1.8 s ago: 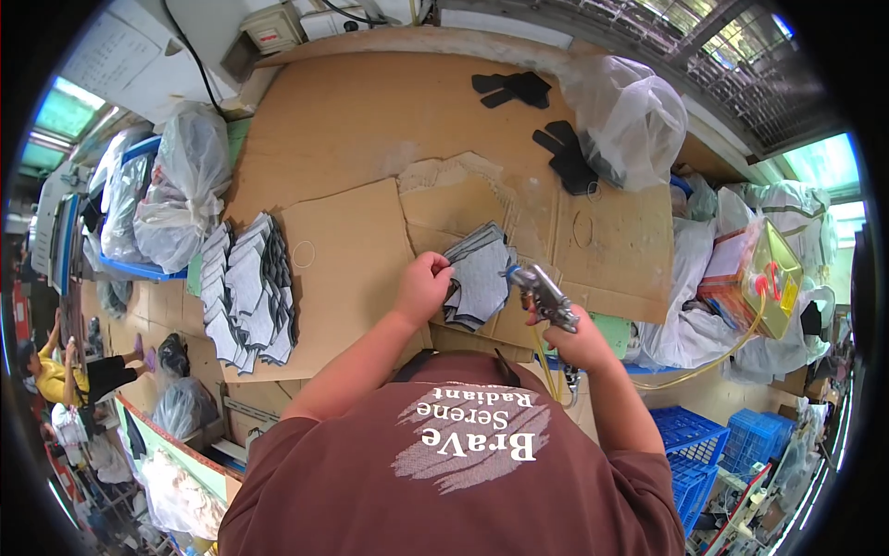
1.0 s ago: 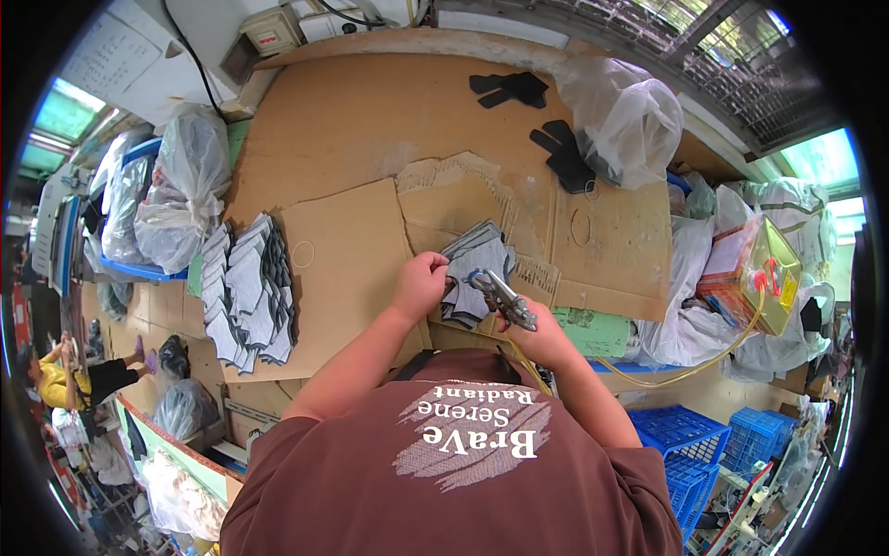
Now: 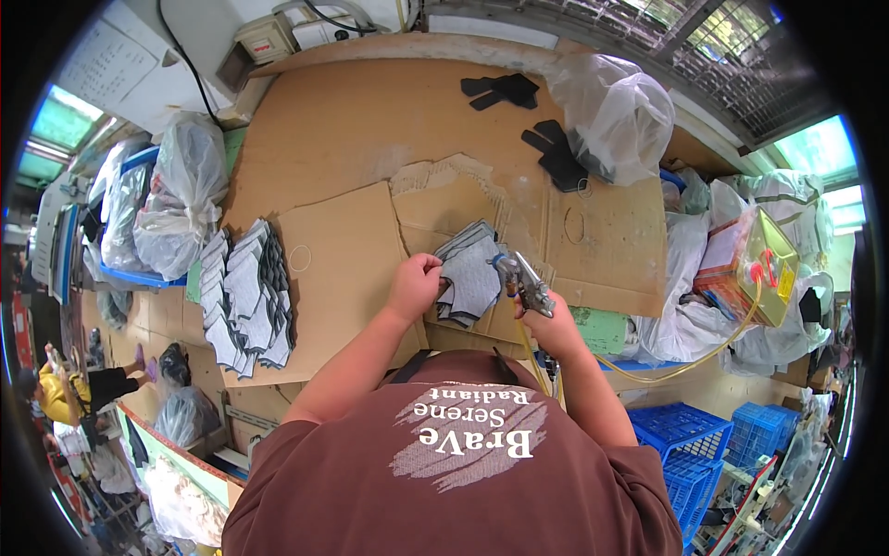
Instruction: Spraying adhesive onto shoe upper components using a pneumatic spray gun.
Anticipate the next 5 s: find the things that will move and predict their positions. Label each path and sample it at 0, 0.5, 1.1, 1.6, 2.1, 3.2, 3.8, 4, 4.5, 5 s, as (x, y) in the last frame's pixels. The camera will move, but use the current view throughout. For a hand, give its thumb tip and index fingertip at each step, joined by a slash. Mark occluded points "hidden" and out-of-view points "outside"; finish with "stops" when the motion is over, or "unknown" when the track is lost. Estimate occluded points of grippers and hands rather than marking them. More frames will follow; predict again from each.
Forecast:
metal spray gun: (529, 284) (524, 295) (512, 296) (500, 298) (515, 293) (495, 304) (495, 299) (494, 300) (522, 288) (522, 296)
grey fabric shoe piece: (469, 277) (374, 231) (374, 203) stops
grey fabric shoe piece: hidden (472, 278) (471, 275) (471, 275) (474, 275) (378, 219) stops
grey fabric shoe piece: hidden hidden hidden hidden hidden (470, 266) (468, 270) (469, 271) (468, 272) (396, 248)
left hand: (439, 268)/(441, 267) (346, 226)/(350, 223) (446, 263)/(443, 255) (441, 265)/(439, 262) (441, 264)/(439, 262) (431, 286)/(422, 282) (432, 273)/(431, 272) (433, 274)/(431, 271) (432, 273)/(431, 270) (360, 246)/(361, 239)
right hand: (521, 314)/(516, 304) (525, 331)/(513, 316) (513, 330)/(502, 315) (500, 327)/(493, 319) (511, 320)/(506, 311) (504, 334)/(494, 324) (500, 328)/(490, 319) (497, 327)/(488, 318) (519, 317)/(510, 305) (522, 324)/(511, 311)

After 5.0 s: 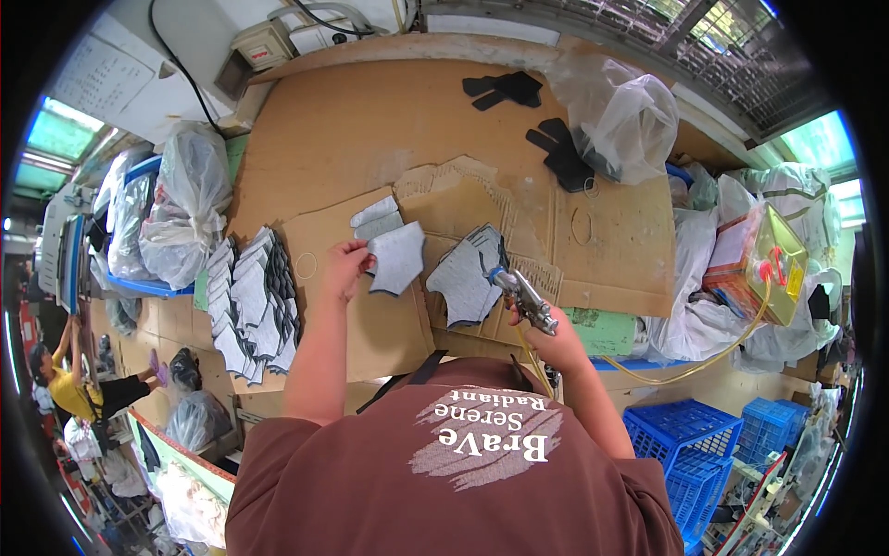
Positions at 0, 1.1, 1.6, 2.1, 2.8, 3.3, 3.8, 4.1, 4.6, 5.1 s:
metal spray gun: (528, 300) (492, 308) (521, 294) (496, 308) (505, 302) (501, 298) (533, 284) (529, 292) (507, 299) (502, 296)
grey fabric shoe piece: (397, 257) (375, 250) stops
grey fabric shoe piece: (461, 282) (466, 282) (467, 285) (466, 286) (384, 256) stops
grey fabric shoe piece: hidden hidden hidden hidden (470, 277) (471, 274) (474, 279) (463, 277) (391, 274) (391, 274)
left hand: (365, 251)/(366, 244) (433, 273)/(437, 268) (433, 273)/(437, 268) (433, 273)/(438, 269) (394, 264)/(391, 260) (443, 278)/(436, 272) (444, 276)/(436, 272) (430, 277)/(426, 276) (397, 272)/(391, 266) (444, 278)/(437, 272)
right hand: (528, 328)/(517, 315) (500, 334)/(492, 327) (519, 321)/(510, 310) (499, 332)/(495, 327) (508, 329)/(499, 321) (499, 324)/(495, 319) (527, 313)/(520, 302) (523, 319)/(516, 309) (511, 326)/(500, 317) (499, 321)/(494, 314)

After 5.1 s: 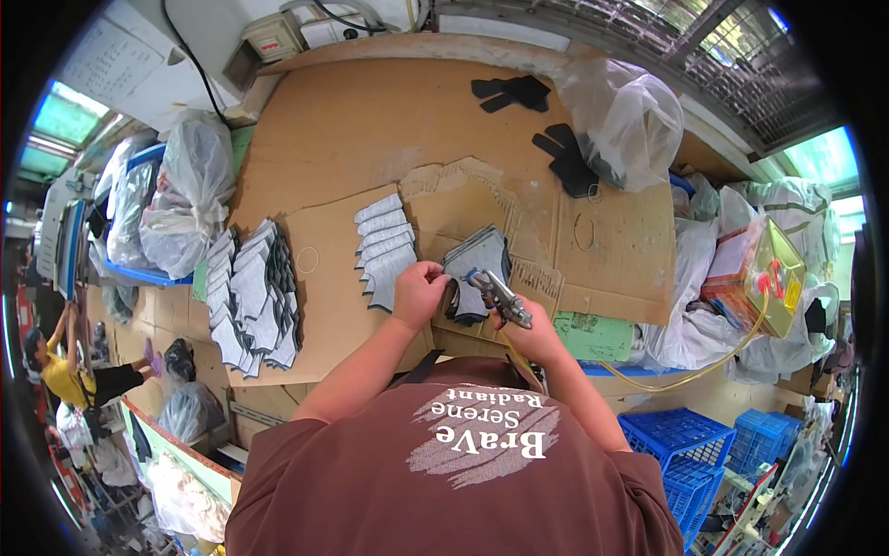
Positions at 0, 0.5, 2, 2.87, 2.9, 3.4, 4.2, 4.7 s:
metal spray gun: (503, 297) (530, 286) (534, 290) (536, 296) (536, 296) (531, 296) stops
left hand: (446, 277)/(439, 272) (448, 276)/(440, 274) (464, 247)/(463, 245) (413, 280)/(411, 276) (412, 295)/(409, 291) (445, 272)/(440, 272) (455, 277)/(446, 275) (459, 277)/(448, 275)
right hand: (499, 322)/(494, 315) (527, 315)/(518, 302) (530, 322)/(521, 306) (530, 328)/(520, 315) (531, 329)/(521, 316) (528, 328)/(516, 306) stops

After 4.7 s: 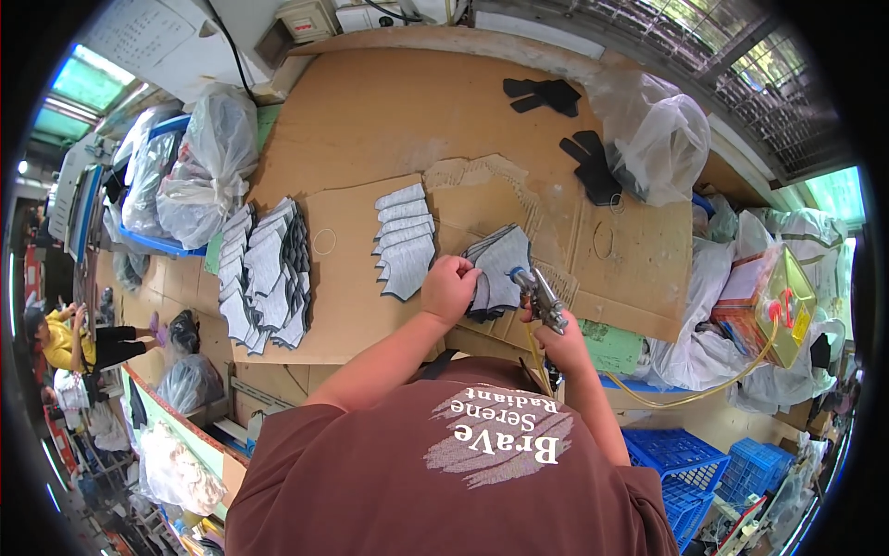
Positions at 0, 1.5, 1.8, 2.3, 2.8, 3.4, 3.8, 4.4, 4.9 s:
metal spray gun: (543, 299) (519, 292) (538, 282) (548, 291) (526, 294) (529, 285) (553, 280) (533, 297) (526, 289)
grey fabric shoe piece: (499, 271) (410, 265) stops
grey fabric shoe piece: hidden (491, 272) (495, 272) (464, 283) (406, 283) stops
grey fabric shoe piece: hidden hidden hidden (499, 268) (499, 268) (495, 268) (499, 268) (414, 310) (405, 297)
left hand: (476, 273)/(465, 270) (463, 268)/(458, 264) (462, 268)/(458, 267) (425, 280)/(424, 275) (427, 279)/(423, 273) (466, 265)/(459, 259) (466, 264)/(460, 259) (384, 305)/(383, 300) (463, 261)/(459, 250)
right hand: (538, 333)/(528, 310) (514, 316)/(509, 308) (533, 311)/(529, 303) (542, 325)/(532, 305) (523, 321)/(515, 310) (526, 313)/(520, 304) (547, 308)/(538, 299) (532, 327)/(521, 312) (524, 316)/(517, 308)

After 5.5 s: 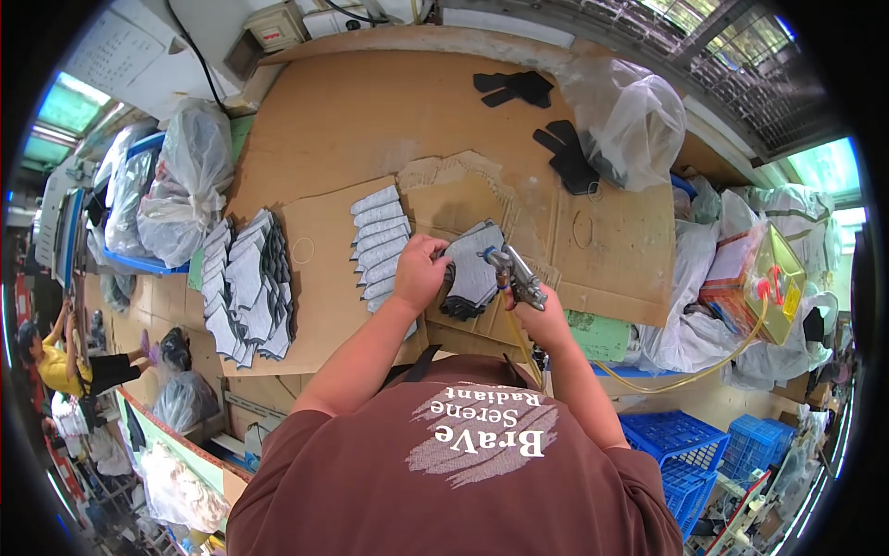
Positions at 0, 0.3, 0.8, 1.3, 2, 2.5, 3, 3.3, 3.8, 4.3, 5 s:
metal spray gun: (518, 275) (533, 274) (519, 286) (497, 287) (531, 274) (528, 280) (530, 283) (526, 286) (518, 290) (502, 288) (523, 277)
grey fabric shoe piece: (472, 264) (475, 265) (400, 321) stops
grey fabric shoe piece: hidden hidden (469, 268) (467, 266) (471, 266) (471, 271) (408, 266) (326, 244) (311, 221) stops
left hand: (447, 261)/(445, 249) (445, 260)/(442, 251) (373, 318)/(373, 313) (444, 265)/(440, 253) (442, 264)/(440, 251) (448, 265)/(449, 252) (382, 267)/(379, 260) (305, 246)/(304, 241) (360, 254)/(362, 246) (450, 271)/(447, 253) (450, 269)/(446, 254)
right hand: (517, 306)/(508, 295) (527, 301)/(519, 292) (518, 318)/(508, 304) (497, 314)/(491, 305) (525, 303)/(517, 294) (522, 308)/(513, 298) (529, 319)/(514, 293) (517, 312)/(512, 303) (513, 317)/(506, 306) (502, 314)/(492, 304) (520, 306)/(509, 293)

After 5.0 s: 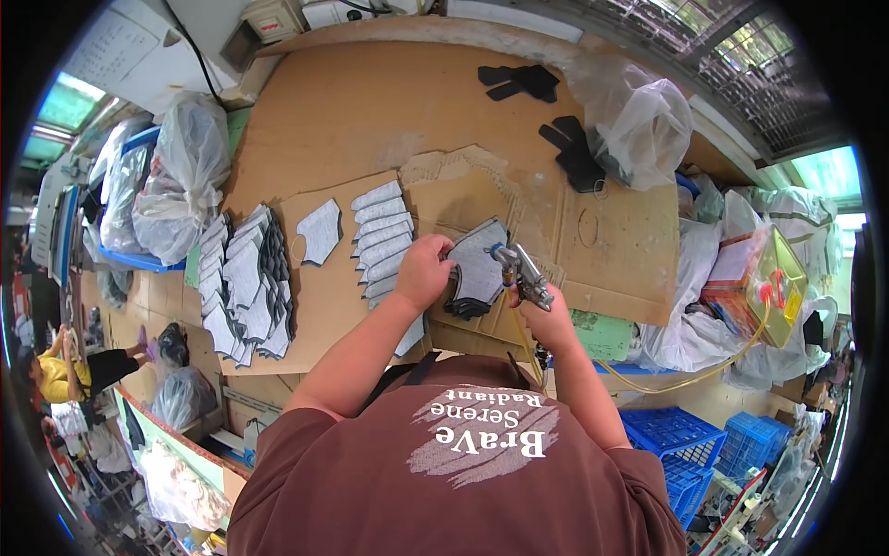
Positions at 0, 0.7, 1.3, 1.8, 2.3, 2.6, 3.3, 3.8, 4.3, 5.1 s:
metal spray gun: (526, 275) (524, 283) (504, 284) (521, 272) (534, 276) (523, 281) (501, 284) (529, 269) (533, 276) (501, 287)
grey fabric shoe piece: (478, 263) (331, 253) (310, 243) stops
grey fabric shoe piece: hidden (474, 264) (471, 259) (473, 262) (439, 254) (329, 264) (318, 259) stops
grey fabric shoe piece: hidden hidden hidden hidden (478, 266) (478, 266) (473, 259) (474, 262) (359, 267) (331, 275)
left hand: (452, 266)/(448, 251) (305, 249)/(305, 244) (445, 262)/(444, 248) (445, 261)/(446, 248) (410, 253)/(410, 248) (301, 262)/(303, 260) (442, 261)/(445, 252) (442, 261)/(445, 252) (332, 271)/(332, 262) (445, 270)/(445, 256)
right hand: (523, 305)/(512, 292) (519, 312)/(512, 301) (504, 314)/(496, 303) (518, 302)/(508, 293) (525, 305)/(518, 293) (516, 308)/(510, 297) (504, 316)/(493, 301) (527, 298)/(516, 291) (523, 303)/(515, 293) (505, 317)/(495, 307)

